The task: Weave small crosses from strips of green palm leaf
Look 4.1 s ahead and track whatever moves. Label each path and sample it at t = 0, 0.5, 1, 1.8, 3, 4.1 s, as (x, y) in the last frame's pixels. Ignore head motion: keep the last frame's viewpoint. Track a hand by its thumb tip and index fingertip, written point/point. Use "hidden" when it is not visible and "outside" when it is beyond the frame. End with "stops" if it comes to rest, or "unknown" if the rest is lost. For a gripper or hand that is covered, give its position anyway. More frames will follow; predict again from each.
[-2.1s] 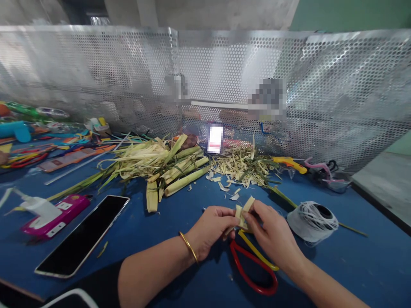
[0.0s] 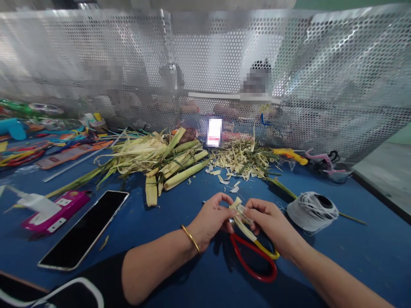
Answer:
woven pale green palm leaf cross: (239, 213) (239, 216) (240, 213) (237, 218) (250, 232) (234, 205)
left hand: (239, 213)/(233, 205) (241, 214)/(235, 207) (242, 214)/(238, 208) (245, 212)/(242, 219) (262, 244)/(253, 247) (250, 211)/(241, 221)
right hand: (240, 211)/(247, 219) (238, 208)/(246, 217) (240, 205)/(243, 212) (238, 207)/(240, 210) (246, 197)/(249, 208) (235, 233)/(226, 229)

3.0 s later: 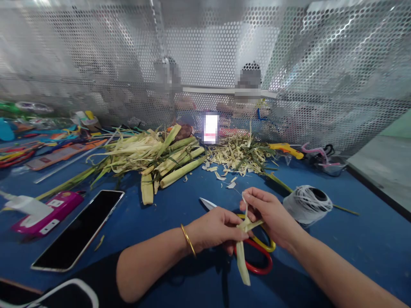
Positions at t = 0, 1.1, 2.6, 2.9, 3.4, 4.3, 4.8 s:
woven pale green palm leaf cross: (245, 228) (230, 202) (229, 204) (234, 209) (234, 224) (245, 238) (237, 219)
left hand: (257, 239)/(249, 242) (245, 207)/(236, 216) (240, 201)/(232, 207) (242, 211)/(234, 216) (248, 237)/(238, 238) (255, 229)/(254, 244) (248, 208)/(242, 222)
right hand: (241, 193)/(244, 204) (230, 228)/(222, 225) (239, 195)/(242, 209) (239, 195)/(246, 211) (230, 211)/(231, 217) (239, 199)/(243, 209) (237, 197)/(241, 206)

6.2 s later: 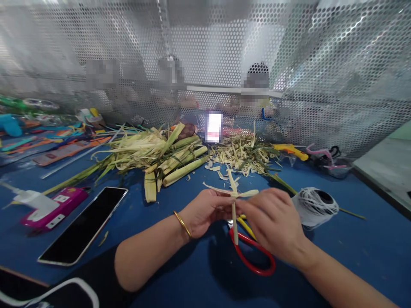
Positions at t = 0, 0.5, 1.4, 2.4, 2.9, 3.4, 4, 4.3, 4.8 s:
woven pale green palm leaf cross: (234, 196) (235, 199) (233, 200) (230, 188) (231, 190) (228, 196) (237, 202) (237, 205) (242, 222)
left hand: (244, 200)/(243, 203) (241, 204)/(234, 197) (239, 197)/(236, 200) (224, 175)/(232, 189) (232, 182)/(236, 190) (235, 195)/(233, 192) (240, 200)/(243, 203) (245, 206)/(244, 207) (255, 223)/(250, 239)
right hand: (246, 210)/(235, 204) (241, 237)/(228, 229) (239, 211)/(246, 225) (250, 198)/(248, 195) (247, 200)/(244, 207) (240, 207)/(240, 218) (240, 203)/(235, 209) (241, 202)/(234, 205) (236, 202)/(238, 207)

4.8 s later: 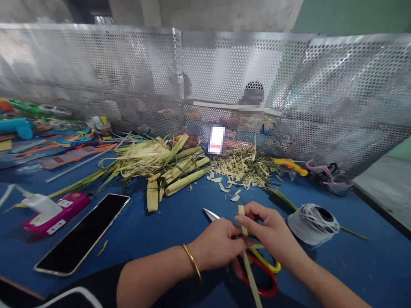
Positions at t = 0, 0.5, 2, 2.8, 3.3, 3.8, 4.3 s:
woven pale green palm leaf cross: (245, 237) (235, 222) (238, 218) (230, 206) (238, 220) (240, 218) (235, 210)
left hand: (258, 238)/(253, 256) (239, 221)/(245, 230) (249, 218)/(246, 217) (229, 209)/(236, 211) (247, 225)/(248, 229) (252, 227)/(248, 228) (242, 213)/(240, 215)
right hand: (240, 215)/(241, 221) (246, 227)/(239, 231) (242, 214)/(245, 223) (246, 235)/(235, 230) (250, 217)/(244, 222) (244, 214)/(249, 226) (249, 214)/(248, 214)

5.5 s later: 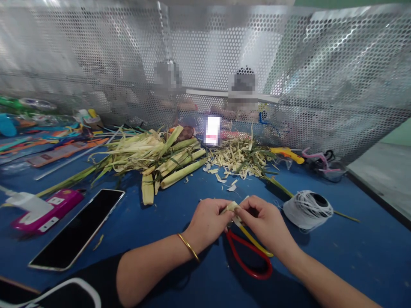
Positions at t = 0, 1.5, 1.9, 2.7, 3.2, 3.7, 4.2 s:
woven pale green palm leaf cross: (234, 210) (233, 209) (233, 213) (244, 227) (244, 231) (240, 219) (229, 201)
left hand: (233, 215)/(238, 222) (234, 212)/(237, 222) (232, 216)/(235, 226) (250, 239)/(244, 246) (245, 239)/(244, 253) (248, 222)/(245, 233) (240, 206)/(242, 213)
right hand: (236, 208)/(241, 218) (238, 208)/(239, 203) (237, 212)/(236, 203) (242, 201)/(245, 211) (239, 205)/(241, 213) (244, 198)/(248, 207) (231, 229)/(221, 223)

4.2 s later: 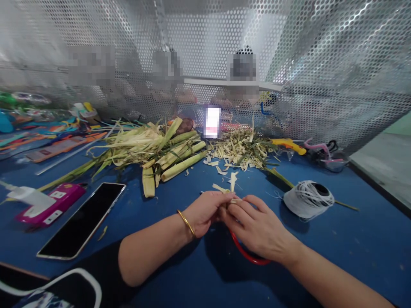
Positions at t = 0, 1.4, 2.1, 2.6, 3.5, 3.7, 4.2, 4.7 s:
woven pale green palm leaf cross: (229, 192) (229, 192) (239, 208) (239, 216) (239, 206) (237, 205) (236, 194) (236, 197)
left hand: (241, 196)/(243, 203) (241, 193)/(234, 198) (246, 203)/(244, 212) (252, 218)/(243, 231) (245, 201)/(245, 211) (245, 204)/(243, 212) (248, 202)/(247, 200) (245, 200)/(240, 198)
right hand: (231, 219)/(221, 213) (239, 197)/(246, 210) (243, 190)/(248, 201) (236, 200)/(238, 208) (244, 186)/(245, 194) (246, 185)/(246, 193) (236, 215)/(228, 212) (237, 224)/(226, 221)

